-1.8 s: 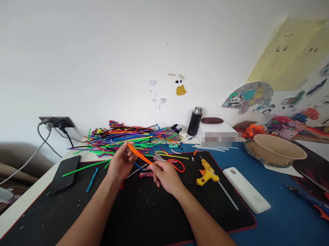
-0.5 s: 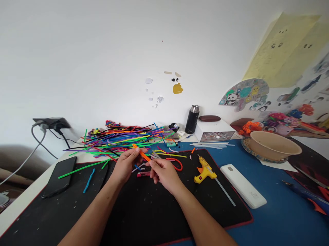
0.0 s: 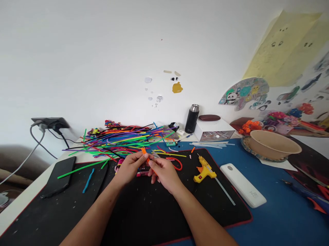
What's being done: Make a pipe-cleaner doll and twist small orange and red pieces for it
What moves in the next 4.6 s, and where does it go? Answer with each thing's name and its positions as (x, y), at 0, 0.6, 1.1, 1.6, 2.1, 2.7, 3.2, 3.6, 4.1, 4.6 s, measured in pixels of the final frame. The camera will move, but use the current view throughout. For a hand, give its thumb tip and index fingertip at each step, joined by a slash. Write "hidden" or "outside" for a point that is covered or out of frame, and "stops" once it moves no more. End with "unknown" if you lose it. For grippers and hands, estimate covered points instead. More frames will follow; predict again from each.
orange pipe cleaner: (147, 158) (150, 163) (149, 165) (148, 164) (146, 165) (140, 156) (138, 155) (140, 155) (140, 155) (139, 157)
left hand: (151, 156)/(153, 159) (149, 154)/(151, 157) (148, 154)/(151, 158) (149, 156)/(152, 156) (149, 157)/(148, 160) (134, 145)/(134, 147) (134, 145)/(134, 146) (134, 145)/(134, 147) (134, 145)/(134, 148) (136, 146)/(136, 150)
right hand: (147, 160)/(147, 167) (147, 159)/(145, 166) (148, 159)/(145, 167) (147, 159)/(146, 169) (146, 160)/(143, 170) (146, 166)/(145, 161) (147, 164)/(145, 167) (146, 165)/(148, 174) (147, 164)/(148, 175) (144, 166)/(144, 172)

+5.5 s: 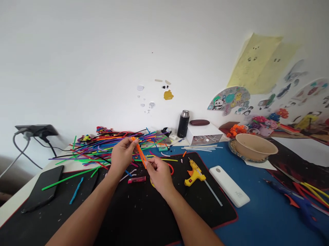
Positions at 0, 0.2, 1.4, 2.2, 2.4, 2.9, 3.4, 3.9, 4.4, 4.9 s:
orange pipe cleaner: (141, 152) (141, 152) (133, 148) (141, 151) (140, 151) (140, 151) (140, 151) (138, 150) (138, 151) (140, 153)
left hand: (138, 140)/(137, 146) (139, 139)/(138, 144) (131, 134)/(131, 135) (141, 137)/(140, 139) (140, 137)/(140, 139) (140, 137)/(139, 139) (139, 137)/(139, 139) (135, 136)/(136, 138) (134, 137)/(135, 139) (139, 139)/(139, 143)
right hand: (146, 161)/(145, 165) (146, 162)/(145, 166) (143, 163)/(139, 161) (141, 165)/(140, 167) (141, 165)/(140, 166) (142, 165)/(141, 169) (143, 165)/(139, 167) (144, 164)/(139, 170) (144, 163)/(141, 172) (143, 161)/(139, 167)

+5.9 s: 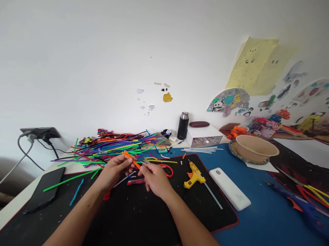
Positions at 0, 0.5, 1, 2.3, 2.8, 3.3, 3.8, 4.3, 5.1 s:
orange pipe cleaner: (134, 161) (134, 162) (135, 163) (139, 169) (141, 167) (137, 173) (133, 180) (136, 168) (137, 168)
left hand: (135, 160)/(134, 163) (132, 159)/(131, 163) (132, 160)/(131, 163) (141, 171)/(139, 173) (142, 169)/(140, 173) (136, 165)/(134, 173) (137, 173)/(137, 177) (135, 163)/(133, 168) (133, 161)/(130, 166)
right hand: (141, 166)/(139, 175) (142, 164)/(138, 171) (140, 164)/(139, 171) (140, 166)/(144, 175) (140, 167)/(142, 175) (134, 176)/(137, 184) (130, 183)/(133, 192) (133, 172)/(136, 182) (135, 174)/(138, 163)

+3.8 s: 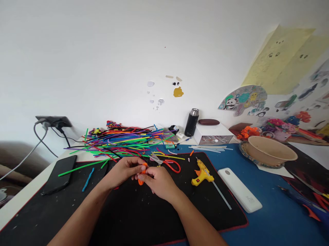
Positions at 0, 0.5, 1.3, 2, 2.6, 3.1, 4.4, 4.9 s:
orange pipe cleaner: (142, 174) (145, 162) (147, 161) (146, 163) (144, 162) (143, 162) (141, 160) (141, 160)
left hand: (147, 167)/(146, 170) (145, 156)/(142, 162) (143, 155)/(139, 159) (145, 156)/(139, 161) (142, 154)/(137, 159) (143, 154)/(137, 159) (148, 162)/(145, 167) (149, 163)/(145, 168)
right hand: (139, 176)/(142, 184) (143, 166)/(144, 175) (144, 168)/(147, 157) (146, 168)/(144, 166) (148, 160)/(146, 169) (147, 164)/(146, 171) (147, 165)/(148, 171) (149, 167)/(150, 172)

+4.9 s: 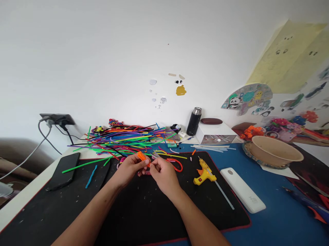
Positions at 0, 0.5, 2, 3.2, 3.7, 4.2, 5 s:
left hand: (152, 162)/(148, 166) (152, 163)/(150, 166) (152, 160)/(148, 166) (151, 159)/(148, 163) (146, 156)/(148, 157) (143, 152)/(145, 154) (146, 156)/(147, 156)
right hand: (151, 166)/(152, 170) (150, 168)/(151, 172) (150, 166)/(147, 169) (150, 165)/(147, 165) (151, 161)/(149, 167) (157, 154)/(153, 159) (154, 157)/(153, 163)

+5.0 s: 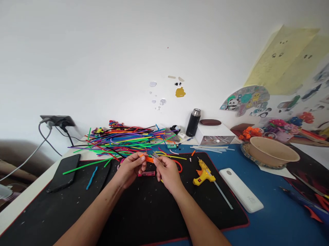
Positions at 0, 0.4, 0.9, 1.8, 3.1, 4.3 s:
orange pipe cleaner: (148, 159) (149, 159) (149, 162) (146, 167) (145, 171) (145, 176)
left hand: (146, 157)/(147, 157) (147, 157)/(146, 161) (150, 159)/(148, 163) (148, 164)/(149, 169) (142, 173)/(147, 176) (142, 173)/(147, 178)
right hand: (154, 158)/(153, 163) (154, 158)/(153, 163) (151, 163)/(149, 164) (146, 165)/(145, 170) (143, 173)/(142, 180) (144, 177)/(142, 183)

